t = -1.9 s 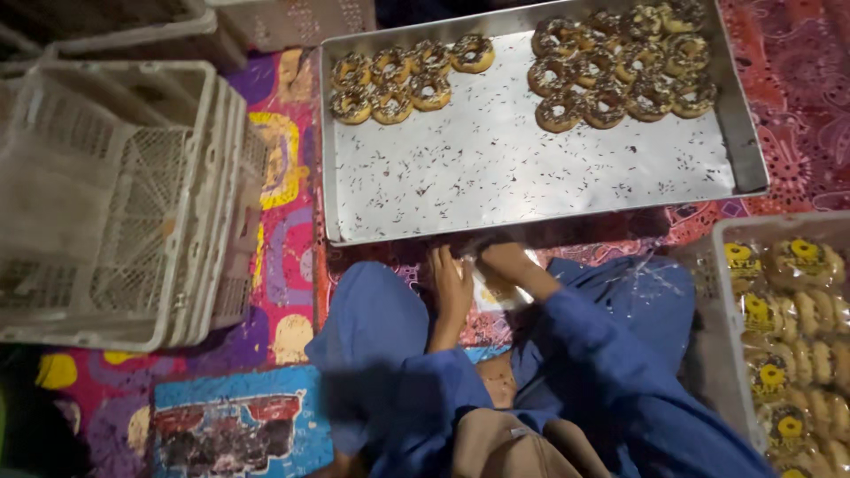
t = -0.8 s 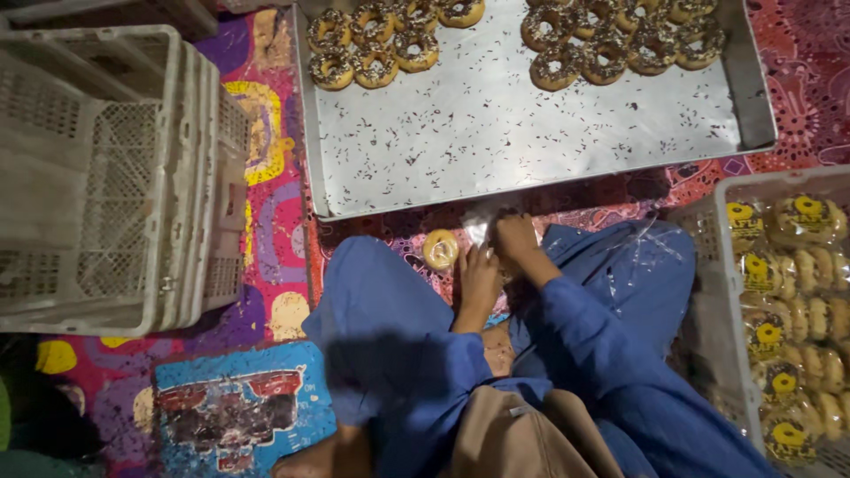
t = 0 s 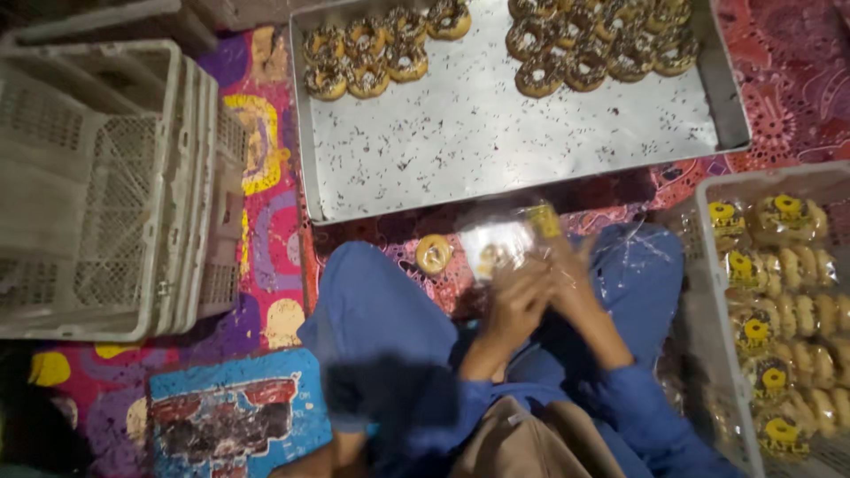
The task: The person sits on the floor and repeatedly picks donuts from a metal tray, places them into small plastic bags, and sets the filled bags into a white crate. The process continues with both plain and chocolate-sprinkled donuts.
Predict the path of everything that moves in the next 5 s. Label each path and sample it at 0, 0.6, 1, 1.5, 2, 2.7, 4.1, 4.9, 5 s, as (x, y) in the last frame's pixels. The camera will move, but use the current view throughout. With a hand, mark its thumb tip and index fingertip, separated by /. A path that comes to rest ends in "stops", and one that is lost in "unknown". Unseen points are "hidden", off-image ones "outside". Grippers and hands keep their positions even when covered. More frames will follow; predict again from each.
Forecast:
chocolate-sprinkled donut: (539, 76) (538, 81) (570, 158) (520, 274) (535, 285) (492, 258) (406, 294) (426, 267) (429, 264)
small clear plastic bag with yellow logo: (534, 232) (441, 264) (476, 265) (483, 255) (472, 249) (489, 254) (406, 294) (426, 267) (429, 264)
left hand: (538, 279)/(534, 256) (432, 274)/(441, 262) (457, 270)/(475, 261) (457, 249)/(475, 233) (445, 244)/(464, 223) (469, 246)/(461, 215) (392, 289)/(389, 297) (468, 258)/(464, 234) (474, 253)/(467, 228)
right hand: (538, 258)/(534, 237) (544, 107)/(548, 50) (564, 189)/(580, 138) (518, 295)/(542, 259) (528, 297)/(551, 262) (523, 268)/(525, 253) (433, 280)/(431, 292) (494, 261)/(504, 258) (492, 263)/(502, 258)

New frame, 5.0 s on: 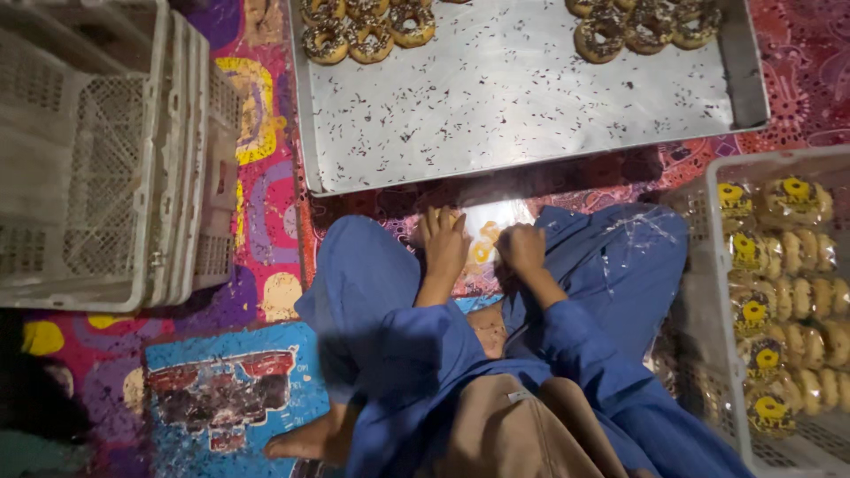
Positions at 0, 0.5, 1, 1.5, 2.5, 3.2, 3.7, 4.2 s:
chocolate-sprinkled donut: (428, 241) (440, 225) stops
chocolate-sprinkled donut: (599, 39) (599, 39) (599, 39) (596, 19) (476, 231) (573, 238) (558, 247) (522, 248)
small clear plastic bag with yellow logo: (428, 241) (440, 225) stops
small clear plastic bag with yellow logo: (494, 234) (628, 217) (415, 228) (417, 228) (426, 202) (432, 216) (437, 234) (437, 199)
left hand: (474, 230)/(468, 204) (582, 260)/(570, 221) (425, 208)/(410, 199) (397, 212)/(381, 191) (437, 213)/(435, 157) (406, 214)/(417, 190) (445, 215)/(437, 206) (391, 191)/(417, 183)
right hand: (492, 240)/(502, 236) (561, 248)/(570, 212) (617, 214)/(608, 202) (572, 48)/(623, 4) (478, 262)/(539, 198) (578, 260)/(633, 197) (562, 263)/(598, 208) (529, 272)/(585, 217)

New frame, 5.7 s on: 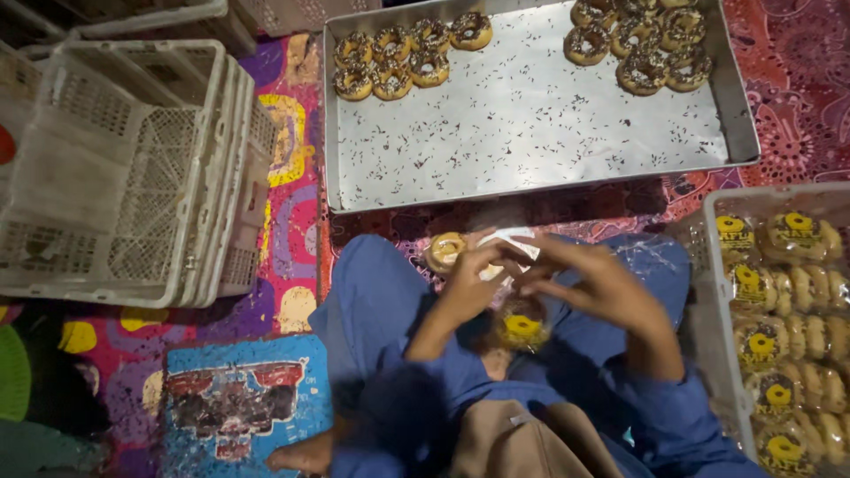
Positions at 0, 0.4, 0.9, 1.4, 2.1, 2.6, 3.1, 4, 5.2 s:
chocolate-sprinkled donut: (521, 325) (516, 261) (440, 286) (407, 292) (453, 250) (445, 243) stops
chocolate-sprinkled donut: (641, 73) (641, 73) (641, 73) (641, 73) (641, 73) (641, 73) (641, 73) (529, 237) (523, 272)
small clear plastic bag with yellow logo: (521, 319) (516, 261) (440, 280) (407, 292) (453, 250) (445, 243) stops
small clear plastic bag with yellow logo: hidden hidden hidden hidden (493, 262) (562, 245) (423, 231) (482, 221) (521, 264)
left hand: (508, 262)/(506, 248) (517, 298)/(520, 280) (410, 222)/(414, 227) (390, 295)/(388, 304) (472, 261)/(447, 231) (573, 268)/(576, 259) (396, 212)/(400, 204) (453, 208)/(466, 194) (523, 291)/(518, 278)
right hand: (540, 286)/(533, 236) (532, 301)/(530, 281) (492, 250)/(485, 224) (486, 345)/(495, 340) (488, 235)/(489, 229) (567, 277)/(563, 255) (659, 112)/(681, 90) (517, 262)/(539, 221) (546, 298)/(539, 274)

